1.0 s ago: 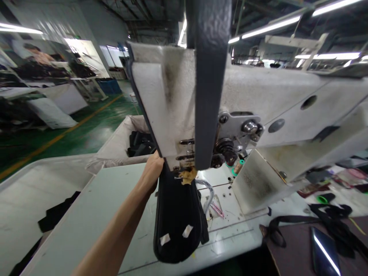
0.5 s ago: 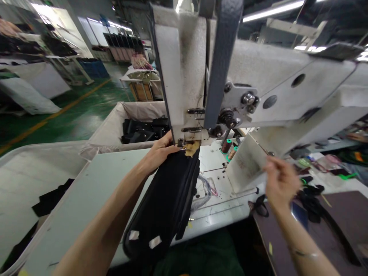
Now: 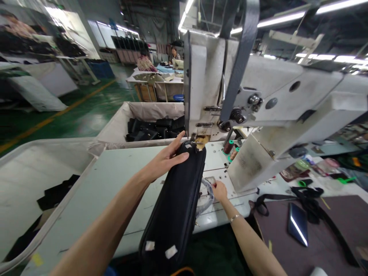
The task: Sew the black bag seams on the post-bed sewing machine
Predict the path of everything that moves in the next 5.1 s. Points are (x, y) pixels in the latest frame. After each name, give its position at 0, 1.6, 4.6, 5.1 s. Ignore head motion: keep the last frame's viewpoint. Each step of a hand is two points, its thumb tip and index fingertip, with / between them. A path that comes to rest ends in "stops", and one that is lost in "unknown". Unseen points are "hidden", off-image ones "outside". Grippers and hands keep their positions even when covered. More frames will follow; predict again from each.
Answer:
black leather bag: (174, 205) (186, 194) hidden hidden
pink thread snips: hidden (208, 196) (214, 190) (214, 190)
left hand: (189, 155)/(186, 135) (186, 197)/(191, 199) (98, 142)/(98, 137) unknown

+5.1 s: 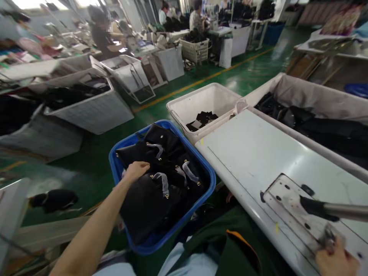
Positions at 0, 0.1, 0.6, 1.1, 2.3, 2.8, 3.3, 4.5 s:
pink thread snips: (325, 241) (327, 242) (333, 244) stops
black leather bag: (148, 205) (150, 207) (178, 200) (268, 236) outside (332, 205) (346, 213) outside
left hand: (156, 163)/(154, 161) (161, 174)/(160, 172) (193, 172)/(181, 177) (295, 227)/(292, 232) outside unknown

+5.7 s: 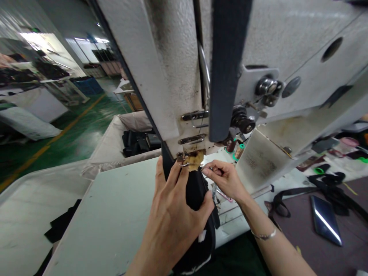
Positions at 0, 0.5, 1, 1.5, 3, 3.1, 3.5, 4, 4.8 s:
black leather bag: (197, 211) (198, 207) (199, 208) (197, 212) (193, 183) (193, 182) (191, 184) (183, 186) (179, 186)
left hand: (204, 190)/(197, 169) (205, 188)/(197, 166) (204, 187)/(199, 167) (206, 180)/(198, 161) (199, 176)/(190, 166) (199, 174)/(190, 166) (198, 165)/(196, 156) (173, 185)/(181, 169) (181, 178)/(183, 168)
right hand: (204, 171)/(205, 171) (204, 169)/(204, 172) (200, 167)/(204, 172) (221, 211)/(212, 242) unknown

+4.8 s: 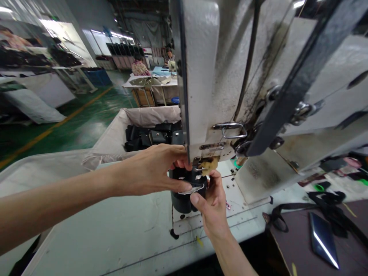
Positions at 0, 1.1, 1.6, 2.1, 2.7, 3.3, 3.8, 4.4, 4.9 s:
black leather bag: (186, 188) (190, 180) (190, 174) stops
left hand: (189, 180)/(191, 170) (181, 194)/(192, 190) (179, 199)/(193, 193) (173, 205)/(195, 188) (171, 204)/(193, 192) (169, 205)/(195, 194) (172, 203)/(197, 190) (173, 204)/(198, 190) (168, 205)/(199, 190)

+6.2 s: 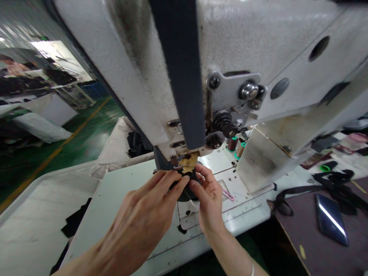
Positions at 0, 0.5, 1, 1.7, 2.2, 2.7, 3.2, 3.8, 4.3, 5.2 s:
black leather bag: (175, 172) (166, 169) (162, 164) (169, 174) (160, 181) (135, 190) (130, 198) (132, 211) (136, 207) (128, 205)
left hand: (173, 190)/(189, 178) (178, 195)/(191, 182) (179, 187)/(186, 183) (172, 172)/(186, 162) (174, 182)/(182, 161) (174, 193)/(181, 169) (176, 199)/(183, 170) (181, 192)/(184, 169) (180, 198)/(184, 171) (167, 197)/(189, 186)

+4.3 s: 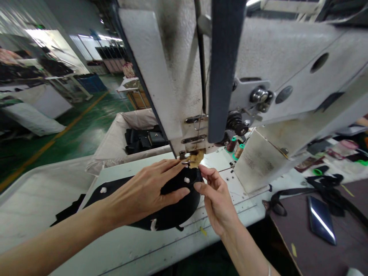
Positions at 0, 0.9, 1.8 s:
black leather bag: (141, 201) (133, 198) (134, 195)
left hand: (182, 193)/(186, 168) (170, 192)/(192, 183) (170, 193)/(192, 184)

